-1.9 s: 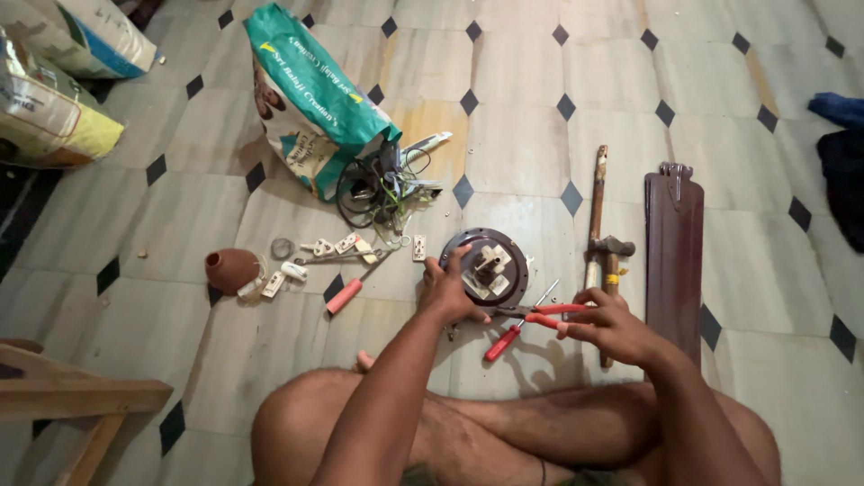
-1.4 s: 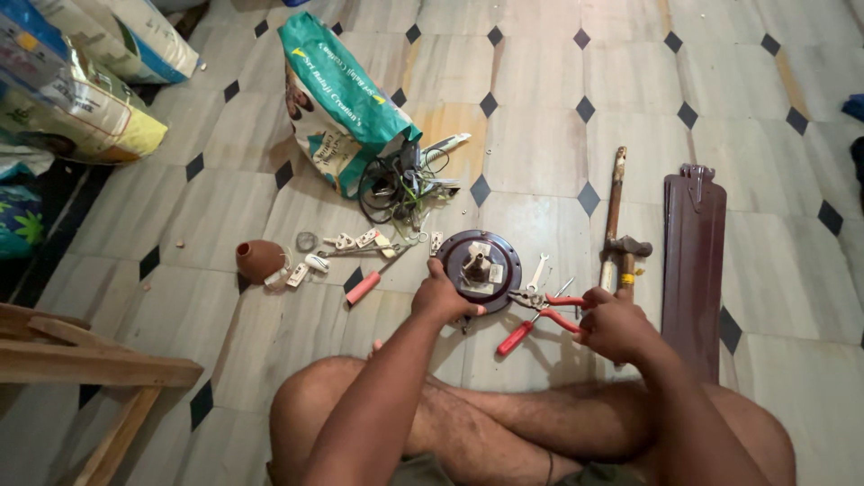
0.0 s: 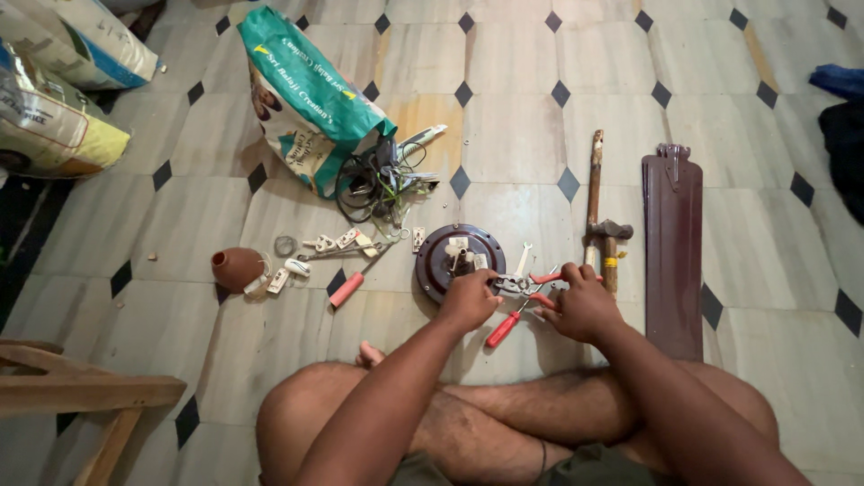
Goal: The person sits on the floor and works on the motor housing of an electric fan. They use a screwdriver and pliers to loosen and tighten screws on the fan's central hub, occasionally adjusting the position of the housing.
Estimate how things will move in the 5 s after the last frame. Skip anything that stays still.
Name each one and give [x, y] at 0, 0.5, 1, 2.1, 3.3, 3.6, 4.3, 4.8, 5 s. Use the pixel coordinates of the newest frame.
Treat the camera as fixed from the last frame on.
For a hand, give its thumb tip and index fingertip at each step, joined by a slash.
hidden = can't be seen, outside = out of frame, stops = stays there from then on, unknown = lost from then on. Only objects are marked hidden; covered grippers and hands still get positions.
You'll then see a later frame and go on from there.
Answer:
round maroon fan motor housing: [459, 265] [463, 268] [465, 269] [467, 271] [470, 271] [469, 272] [480, 266] stops
red-handled pliers: [529, 288] [530, 295] [527, 298] [527, 301] [558, 256] [542, 238] stops
screwdriver with glossy red handle: [516, 316] [516, 316] [516, 316] [516, 316] [516, 316] [516, 316] [527, 314] [571, 248] [562, 247]
left hand: [500, 300]/[496, 277] [495, 309]/[478, 298] [473, 317]/[443, 236] [480, 326]/[444, 236] [481, 324]/[445, 235] [480, 323]/[441, 238] [466, 315]/[441, 292] [487, 306]/[451, 237] [485, 311]/[454, 232]
right hand: [539, 312]/[556, 308] [539, 311]/[552, 289] [540, 313]/[550, 295] [545, 315]/[551, 297] [559, 280]/[574, 255] [561, 263]/[567, 240] [534, 320]/[528, 307] [562, 235]/[580, 238] [556, 239]/[568, 242]

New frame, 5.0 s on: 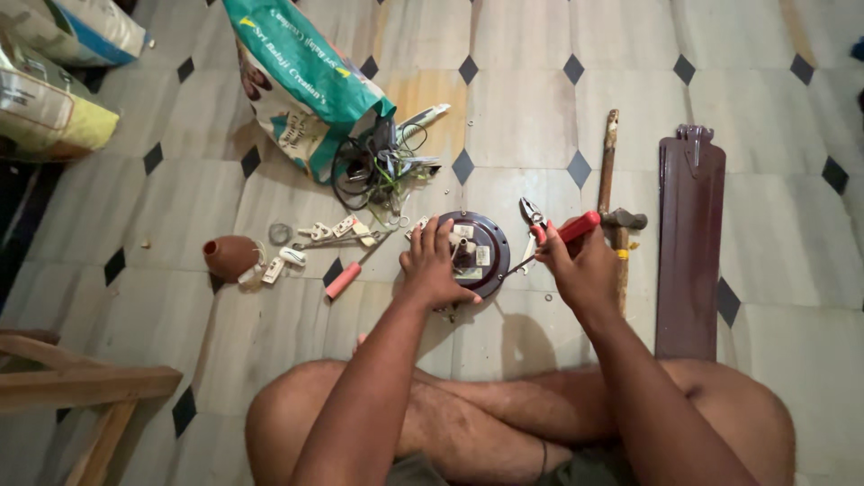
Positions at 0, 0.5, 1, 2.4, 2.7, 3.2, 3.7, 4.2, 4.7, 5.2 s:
screwdriver with glossy red handle: [556, 240] [543, 246] [542, 252] [530, 285] [528, 290] [535, 291] [530, 287] [517, 288] [539, 279] [491, 282]
left hand: [476, 302]/[445, 220] [483, 296]/[449, 216] [478, 300]/[468, 233] [471, 308]/[475, 241] [470, 309]/[476, 244] [475, 308]/[472, 243] [473, 306]/[475, 240] [465, 307]/[471, 242] stops
right hand: [550, 231]/[563, 234] [534, 242]/[547, 236] [530, 248]/[542, 244] [529, 290]/[539, 281] [534, 293]/[537, 287] [534, 287]/[548, 297] [530, 290]/[553, 283] [532, 297]/[528, 283] [542, 277]/[546, 286] [508, 284]/[503, 276]

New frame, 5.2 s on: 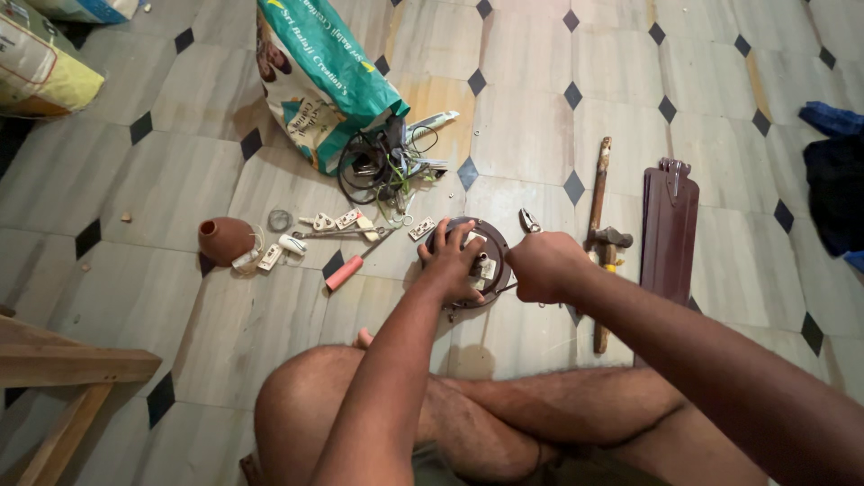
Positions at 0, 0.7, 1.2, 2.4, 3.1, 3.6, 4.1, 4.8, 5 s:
screwdriver with glossy red handle: [522, 282] [583, 265] [598, 248] [573, 259] [566, 259] [557, 261] [541, 263] [544, 259] [541, 265]
right hand: [535, 285]/[528, 277] [588, 274]/[594, 263] [651, 217]/[612, 249] [609, 244]/[589, 269] [600, 240]/[582, 270] [587, 245]/[572, 272] [570, 253]/[560, 276] [568, 233]/[548, 231] [553, 257]/[555, 247]

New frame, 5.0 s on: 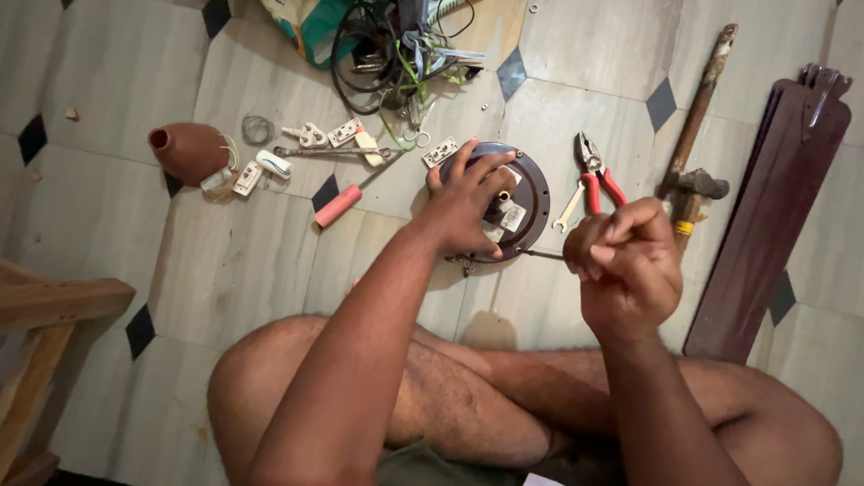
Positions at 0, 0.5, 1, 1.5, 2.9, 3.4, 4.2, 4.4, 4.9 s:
screwdriver with glossy red handle: [587, 259] [570, 264] [597, 266] [579, 271] [580, 273] [571, 274] [594, 256] [603, 258] [581, 274]
right hand: [610, 250]/[616, 236] [587, 279]/[586, 271] [588, 267]/[604, 260] [564, 276]/[587, 270] [602, 290]/[586, 273] [592, 294]/[582, 279] [586, 253]/[589, 269] [593, 256]/[609, 263] [589, 284]/[589, 277]

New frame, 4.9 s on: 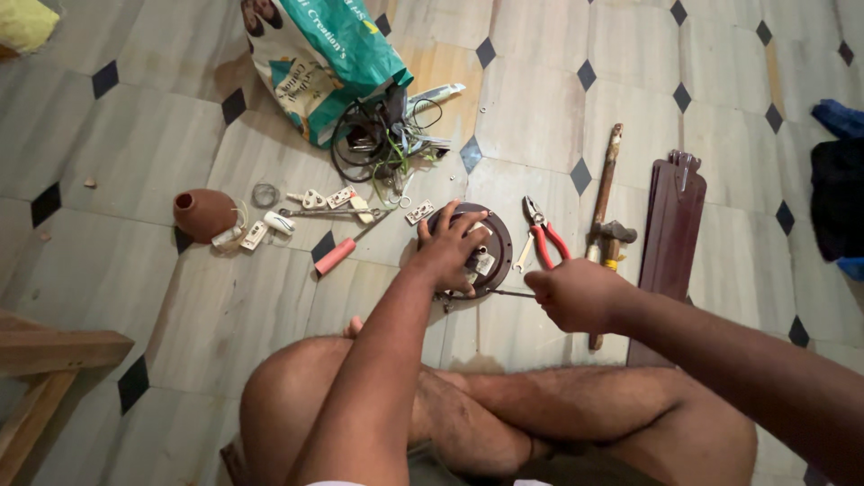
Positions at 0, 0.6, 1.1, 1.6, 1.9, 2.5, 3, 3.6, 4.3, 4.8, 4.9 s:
screwdriver with glossy red handle: [543, 296] [571, 258] [610, 260] [582, 257] [576, 265] [563, 273] [557, 273] [556, 274] [552, 268] stops
left hand: [466, 298]/[486, 238] [464, 290]/[486, 233] [477, 272]/[448, 198] [470, 283]/[457, 211] [468, 277]/[451, 200] [486, 289]/[455, 209] [489, 288]/[454, 212] [488, 290]/[454, 212] [488, 291]/[469, 212] stops
right hand: [550, 302]/[549, 298] [572, 265]/[577, 264] [609, 245]/[610, 246] [591, 252]/[613, 246] [578, 257]/[605, 249] [557, 267]/[578, 258] [558, 267]/[577, 260] [553, 267]/[574, 262] [579, 255]/[574, 268] [582, 257]/[579, 273] [576, 260]/[574, 274]

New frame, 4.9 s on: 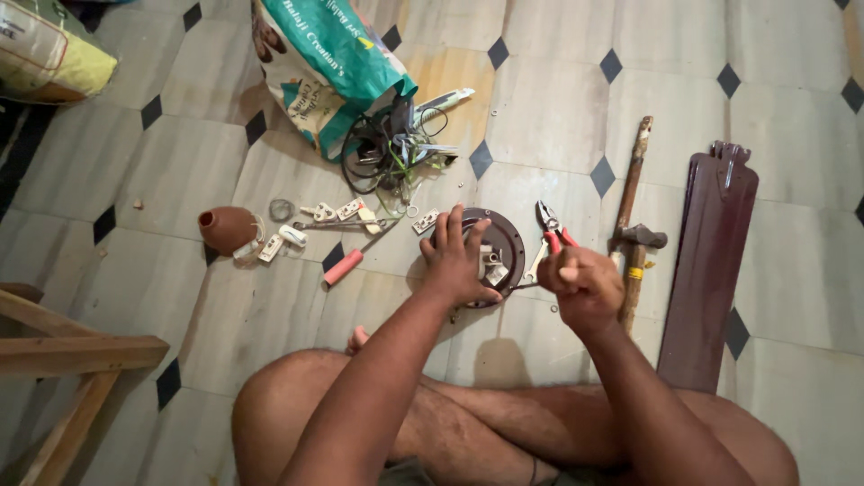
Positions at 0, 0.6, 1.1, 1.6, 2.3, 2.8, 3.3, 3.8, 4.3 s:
screwdriver with glossy red handle: [549, 281] [564, 261] [570, 268] [562, 268] [570, 281] [547, 282] [556, 297] [554, 309] [553, 310]
left hand: [497, 302]/[484, 219] [503, 302]/[468, 219] [499, 308]/[475, 223] [496, 308]/[482, 221] [491, 309]/[485, 221] [485, 314]/[491, 225] [481, 310]/[497, 225] [474, 309]/[504, 228] [474, 310]/[502, 227]
right hand: [577, 269]/[579, 283] [600, 225]/[568, 251] [595, 250]/[592, 271] [579, 253]/[587, 269] [577, 296]/[562, 281] [565, 290]/[558, 280] [549, 303]/[559, 288] [542, 314]/[560, 303] [540, 310]/[557, 300]

